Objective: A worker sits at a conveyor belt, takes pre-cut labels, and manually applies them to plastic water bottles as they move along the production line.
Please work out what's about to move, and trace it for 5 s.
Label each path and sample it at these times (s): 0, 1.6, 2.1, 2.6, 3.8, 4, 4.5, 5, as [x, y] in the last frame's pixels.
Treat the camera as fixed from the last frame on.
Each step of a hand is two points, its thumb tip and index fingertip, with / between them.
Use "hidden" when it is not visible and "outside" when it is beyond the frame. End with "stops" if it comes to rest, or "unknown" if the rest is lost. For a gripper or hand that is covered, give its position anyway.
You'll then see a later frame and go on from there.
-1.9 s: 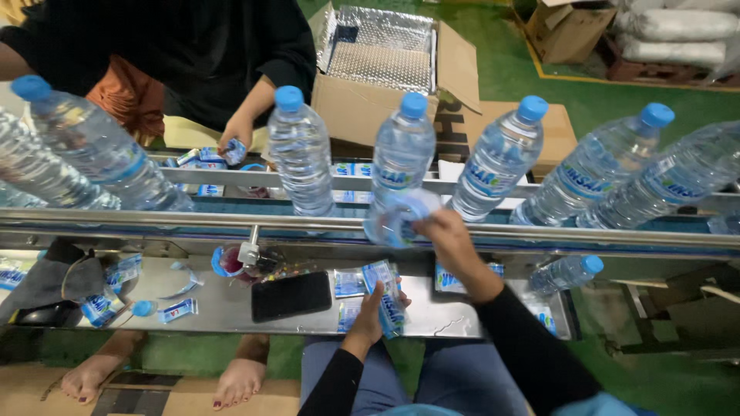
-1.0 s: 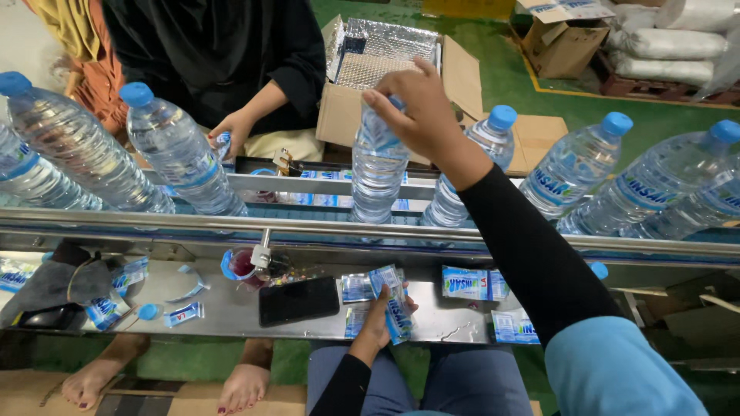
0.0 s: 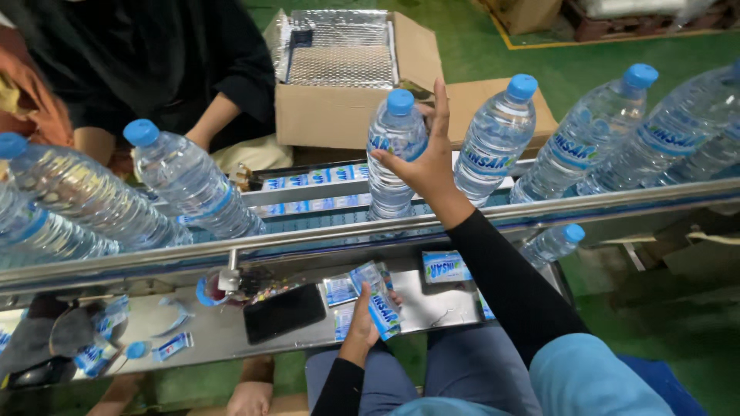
stack of blue bottle labels: [377, 300] hidden [360, 284] [383, 297] stops
blue sleeve label: [397, 144] [575, 143] [575, 143] [575, 143] hidden hidden hidden hidden
blue sleeve label: hidden hidden hidden [381, 270] [357, 115] [372, 121] [412, 114] [440, 142]
right hand: [376, 157]/[443, 89] [444, 238]/[503, 210] [401, 303]/[400, 284] [398, 270]/[405, 269] [328, 131]/[330, 121] [366, 114]/[385, 57] [393, 127]/[444, 69] [418, 156]/[488, 108]

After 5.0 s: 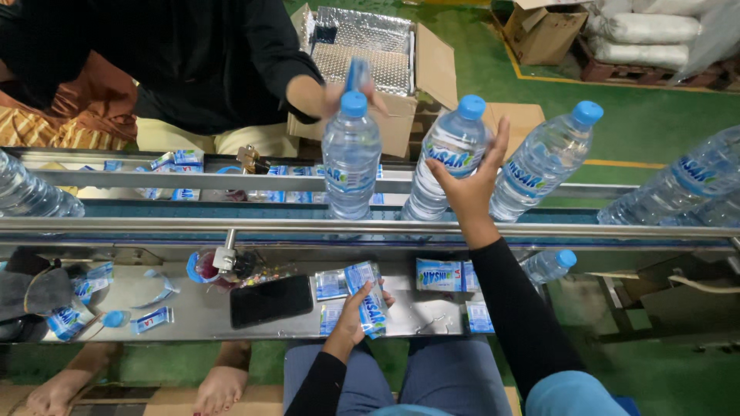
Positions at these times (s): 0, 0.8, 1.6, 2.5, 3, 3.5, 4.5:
stack of blue bottle labels: [368, 299] [367, 300] [366, 296] [370, 294] [361, 280] [364, 288] [375, 303]
blue sleeve label: [451, 154] [495, 173] [446, 170] hidden hidden hidden hidden
left hand: [372, 285]/[385, 284] [370, 284]/[383, 284] [386, 293]/[384, 284] [392, 296]/[390, 290] [381, 293]/[370, 278] [385, 289]/[377, 284] [385, 292]/[358, 306]
right hand: [431, 164]/[506, 126] [475, 176]/[551, 156] [379, 305]/[388, 270] [384, 299]/[383, 286] unknown

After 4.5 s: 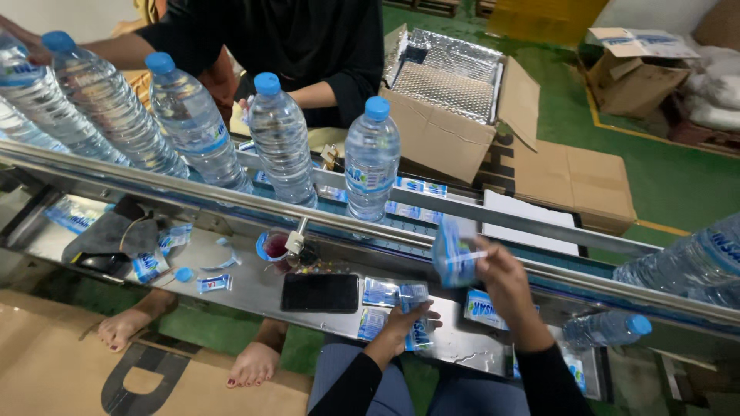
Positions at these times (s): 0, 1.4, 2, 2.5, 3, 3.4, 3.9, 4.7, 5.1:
blue sleeve label: [457, 252] outside hidden hidden hidden hidden hidden hidden hidden
blue sleeve label: hidden [438, 306] [434, 310] [493, 121] [487, 152] [522, 174] [533, 200] [583, 221] [583, 221]
left hand: [430, 308]/[397, 316] [415, 320]/[414, 309] [422, 327]/[423, 311] [422, 307]/[427, 309] [421, 309]/[426, 311] [421, 309]/[425, 314] [420, 316]/[421, 313] [431, 326]/[419, 312] [426, 319]/[423, 316]
right hand: [481, 270]/[477, 270] [433, 335]/[426, 318] [446, 321]/[439, 313] [479, 158]/[475, 159] [468, 149]/[495, 98] [489, 184]/[568, 121] [497, 213]/[590, 171] [419, 336]/[424, 317] [449, 294]/[453, 293]

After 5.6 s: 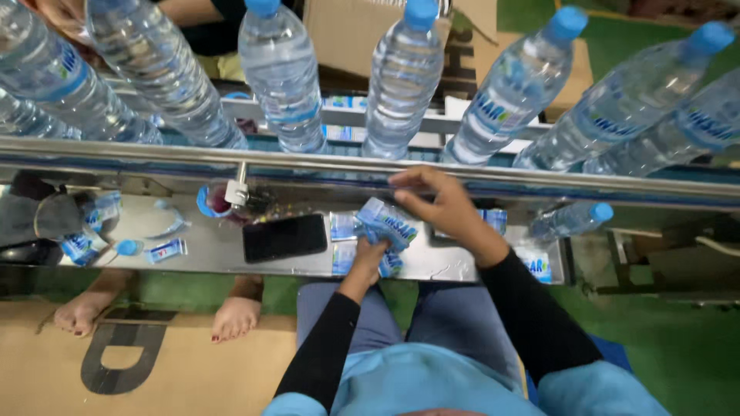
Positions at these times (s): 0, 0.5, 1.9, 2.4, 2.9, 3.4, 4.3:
stack of blue bottle labels: [387, 254] [387, 251] [381, 244] [382, 239] [382, 242] [381, 244] [393, 255]
blue sleeve label: [386, 223] [396, 224] [541, 89] [589, 84] [623, 97] [638, 121] [694, 132]
left hand: [399, 236]/[391, 227] [403, 242]/[396, 235] [390, 234]/[399, 233] [394, 231]/[402, 234] [391, 234]/[399, 233] [396, 246]/[399, 241] [399, 249]/[403, 233]
right hand: [397, 200]/[398, 181] [419, 211]/[418, 208] [534, 84]/[639, 16] [598, 76]/[648, 48] [632, 93]/outside [624, 119]/outside [425, 235]/[426, 236]

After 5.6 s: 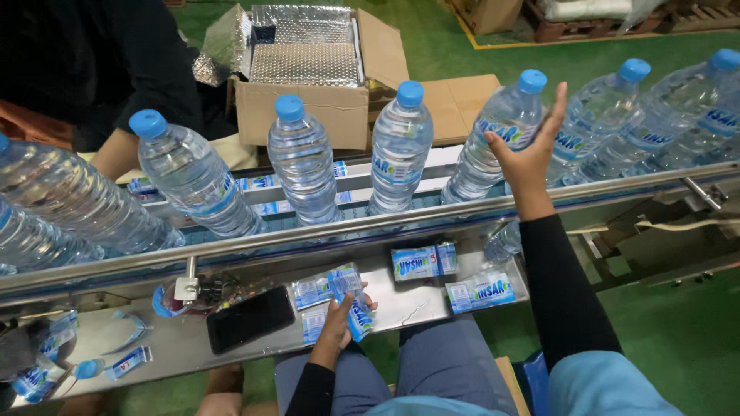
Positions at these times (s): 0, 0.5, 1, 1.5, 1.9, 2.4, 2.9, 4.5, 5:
blue sleeve label: [499, 134] [520, 144] [540, 152] [540, 152] hidden hidden hidden hidden hidden
blue sleeve label: hidden hidden hidden [399, 205] [464, 74] [482, 97] [505, 131] hidden hidden
left hand: [353, 293]/[368, 286] [365, 299]/[364, 290] [369, 295]/[359, 295] [347, 289]/[360, 289] stops
right hand: [486, 134]/[565, 88] [496, 143]/[590, 119] [361, 314]/[367, 285] [437, 227]/[436, 226] [495, 96]/[499, 98] [486, 93]/[490, 88] [506, 133]/[550, 74] unknown

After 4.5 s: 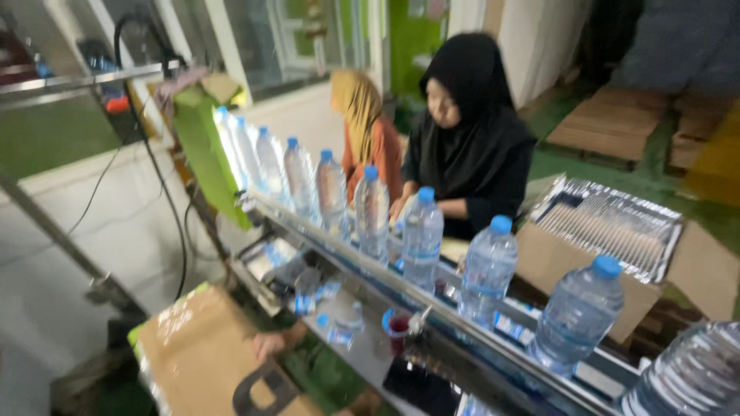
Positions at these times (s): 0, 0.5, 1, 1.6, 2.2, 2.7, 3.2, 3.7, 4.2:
blue sleeve label: hidden hidden hidden hidden outside [522, 261] [518, 264] [540, 300] [566, 335]

